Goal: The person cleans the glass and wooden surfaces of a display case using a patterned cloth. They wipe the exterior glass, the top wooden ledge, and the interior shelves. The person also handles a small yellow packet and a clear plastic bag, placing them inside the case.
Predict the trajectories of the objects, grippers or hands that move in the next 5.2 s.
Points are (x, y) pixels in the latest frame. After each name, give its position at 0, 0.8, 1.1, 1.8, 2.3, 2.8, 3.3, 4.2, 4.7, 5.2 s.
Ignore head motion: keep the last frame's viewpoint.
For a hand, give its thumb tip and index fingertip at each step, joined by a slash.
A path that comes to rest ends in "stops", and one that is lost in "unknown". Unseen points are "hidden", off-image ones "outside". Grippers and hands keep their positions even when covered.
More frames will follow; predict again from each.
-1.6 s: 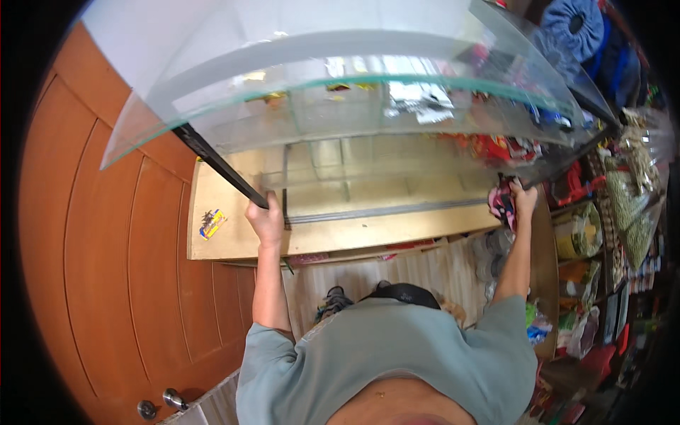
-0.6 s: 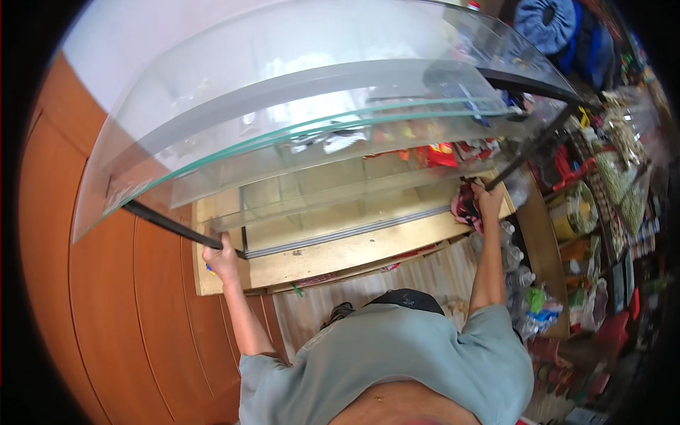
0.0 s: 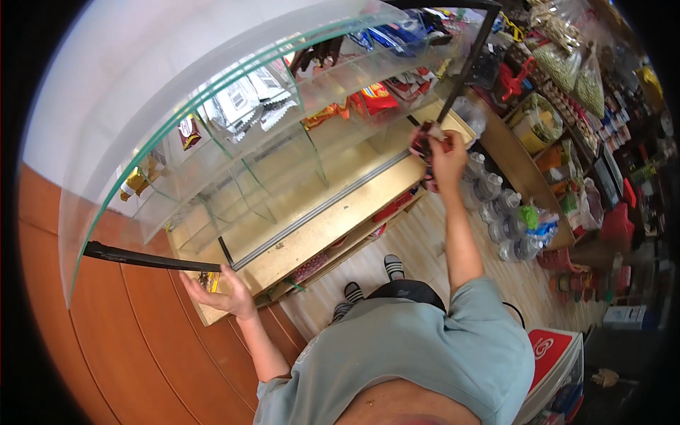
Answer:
patterned cloth: (426, 151) (324, 214) (344, 223) hidden hidden hidden hidden hidden hidden hidden
clear plastic bag: hidden hidden hidden hidden hidden hidden hidden (536, 223) (548, 224) (562, 223)
left hand: (221, 264)/(191, 273) (342, 229)/(324, 211) (412, 229)/(413, 204) (523, 254)/(531, 248) (547, 232)/(547, 231) (534, 233)/(532, 233) (534, 233)/(532, 231) (538, 229)/(537, 229) (556, 217)/(554, 218) (567, 223)/(566, 220)
right hand: (427, 141)/(437, 135) (388, 215)/(391, 198) (454, 230)/(455, 221) (528, 282)/(527, 282) (534, 289)/(532, 290) (548, 265)/(547, 265) (544, 255)/(544, 254) (543, 232)/(544, 227) (541, 235)/(543, 234) (559, 224)/(558, 226)

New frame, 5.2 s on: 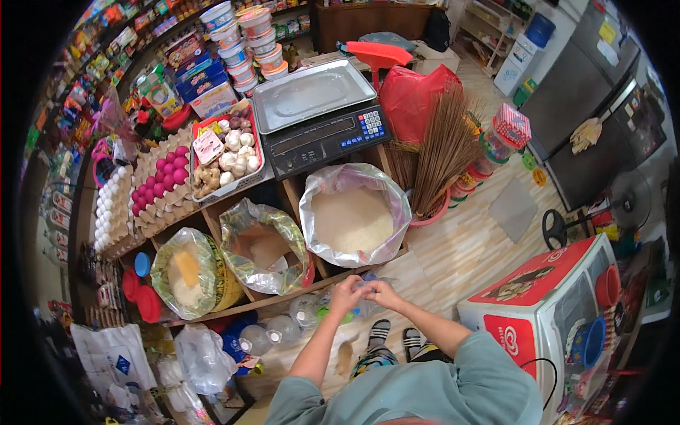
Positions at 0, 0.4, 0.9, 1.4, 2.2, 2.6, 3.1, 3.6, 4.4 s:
clear plastic bag: (362, 291) (360, 295) (360, 287) (400, 268) (406, 274) (413, 265) (413, 270) (397, 284) (352, 307)
left hand: (365, 287)/(360, 280) (345, 308)/(342, 306) (324, 278)/(327, 280) (375, 254)/(372, 255) (408, 261)/(398, 265) (401, 256)/(396, 254) (414, 276)/(403, 270) (393, 280)/(388, 274) (334, 316)/(328, 293)
right hand: (361, 297)/(363, 293) (367, 286)/(379, 285) (382, 273)/(386, 273) (425, 254)/(432, 247) (412, 263)/(416, 264) (414, 268)/(417, 260) (418, 265)/(418, 258) (398, 282)/(403, 275) (376, 302)/(363, 302)

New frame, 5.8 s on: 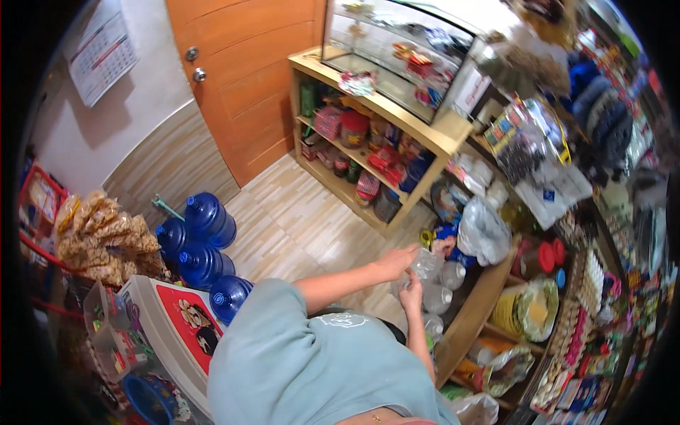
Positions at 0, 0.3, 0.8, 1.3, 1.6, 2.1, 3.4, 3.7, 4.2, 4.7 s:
patterned cloth: (358, 83) (358, 83) (358, 83) (358, 83) (359, 80) (361, 80) (346, 76) (334, 59) (372, 91) (400, 90)
clear plastic bag: (421, 268) (346, 211) (285, 191) (312, 113) (307, 98) (310, 78) (313, 82) (308, 82) (321, 81) (327, 83)
left hand: (398, 269)/(413, 254) (322, 217)/(333, 200) (265, 206)/(271, 187) (292, 120)/(301, 108) (289, 104)/(297, 95) (298, 77)/(308, 72) (307, 79)/(314, 73) (301, 80)/(308, 72) (317, 80)/(325, 73) (324, 79)/(331, 71)
right hand: (403, 287)/(405, 269) (351, 236)/(345, 217) (307, 196)/(297, 192) (334, 112)/(333, 110) (349, 90)/(354, 83) (351, 86)/(355, 81) (341, 81)/(339, 75) (326, 66)/(325, 60) (368, 96)/(368, 88) (404, 98)/(404, 90)

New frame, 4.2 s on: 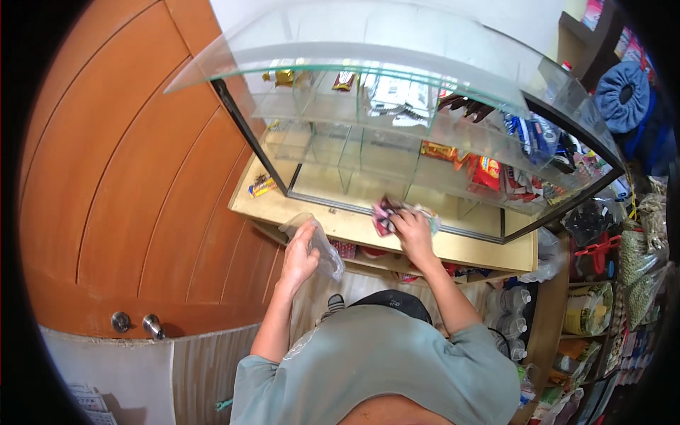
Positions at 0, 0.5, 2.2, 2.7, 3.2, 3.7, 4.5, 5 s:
patterned cloth: (402, 218) (465, 230) (403, 213) stops
clear plastic bag: (319, 246) (329, 243) (267, 249) (263, 244) (274, 233) (272, 233) (270, 232) (249, 236)
left hand: (312, 251)/(313, 225) (319, 239)/(317, 212) (246, 264)/(239, 239) (244, 255)/(241, 233) (254, 240)/(252, 219) (253, 242)/(251, 223) (253, 222)/(250, 207) (237, 230)/(232, 210)
right hand: (399, 228)/(395, 216) (476, 244)/(472, 229) (270, 190)/(259, 181) (271, 191)/(264, 183) (269, 194)/(268, 192) (269, 195)/(268, 191) (253, 195)/(244, 190) (246, 230)/(240, 225)

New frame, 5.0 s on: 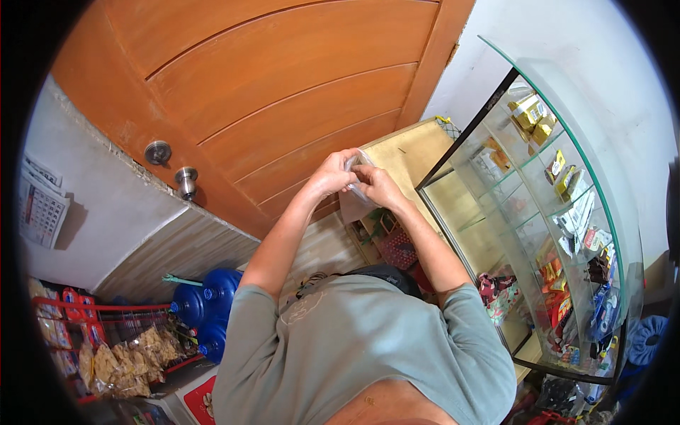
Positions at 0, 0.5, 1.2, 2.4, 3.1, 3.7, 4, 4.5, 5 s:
clear plastic bag: (356, 189) (346, 181) (327, 165) (329, 151) (343, 159) (335, 184) (335, 176) (366, 172) (346, 161)
small yellow packet: hidden hidden hidden (339, 195) (332, 210) (321, 219) (304, 205) (370, 173) (344, 174)
left hand: (354, 177)/(362, 155) (333, 178)/(335, 151) (310, 159)/(314, 137) (353, 174)/(356, 166) (356, 191)/(353, 196) (343, 193)/(330, 205) (326, 188)/(320, 193) (354, 158)/(355, 156) (340, 150)/(339, 144)
right hand: (358, 181)/(355, 172) (404, 149)/(406, 148) (339, 184)/(342, 177) (318, 131)/(325, 130) (348, 142)/(360, 131) (355, 168)/(349, 160) (361, 174)/(364, 173) (346, 171)/(340, 187) (355, 142)/(354, 137)

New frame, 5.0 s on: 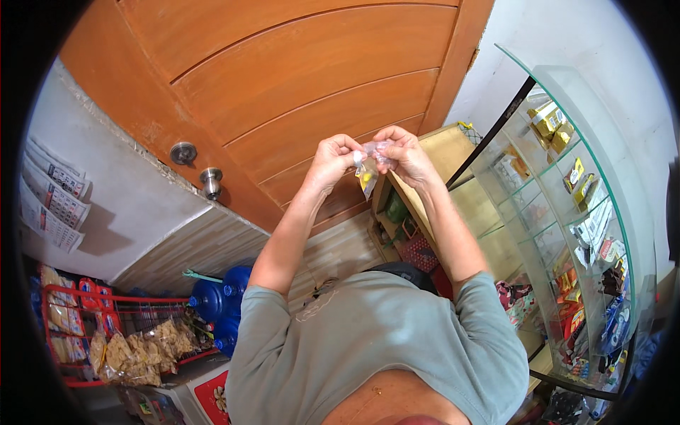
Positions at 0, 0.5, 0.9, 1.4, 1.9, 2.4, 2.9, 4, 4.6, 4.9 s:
patterned cloth: (514, 301) (514, 301) (514, 301) (514, 301) (514, 301) (514, 301) (512, 300) (460, 271) hidden (649, 298)
clear plastic bag: (369, 166) (366, 160) (370, 162) (381, 166) (396, 179) (411, 158) (422, 158) stops
small yellow packet: (367, 178) hidden hidden hidden (393, 192) (411, 165) (419, 160) stops
left hand: (363, 155)/(362, 149) (363, 152)/(368, 146) (368, 161)/(373, 162) (383, 164)/(382, 172) (394, 179)/(390, 168) (410, 151)/(407, 141) (409, 165)/(407, 139) (451, 256)/(466, 234) (483, 283)/(498, 264) (499, 320)/(506, 316)
right hand: (378, 147)/(377, 143) (370, 158)/(371, 153) (378, 160)/(380, 159) (379, 175)/(384, 171) (402, 169)/(408, 171) (435, 206)/(439, 203) (491, 297)/(507, 296) (471, 256)/(478, 255) unknown

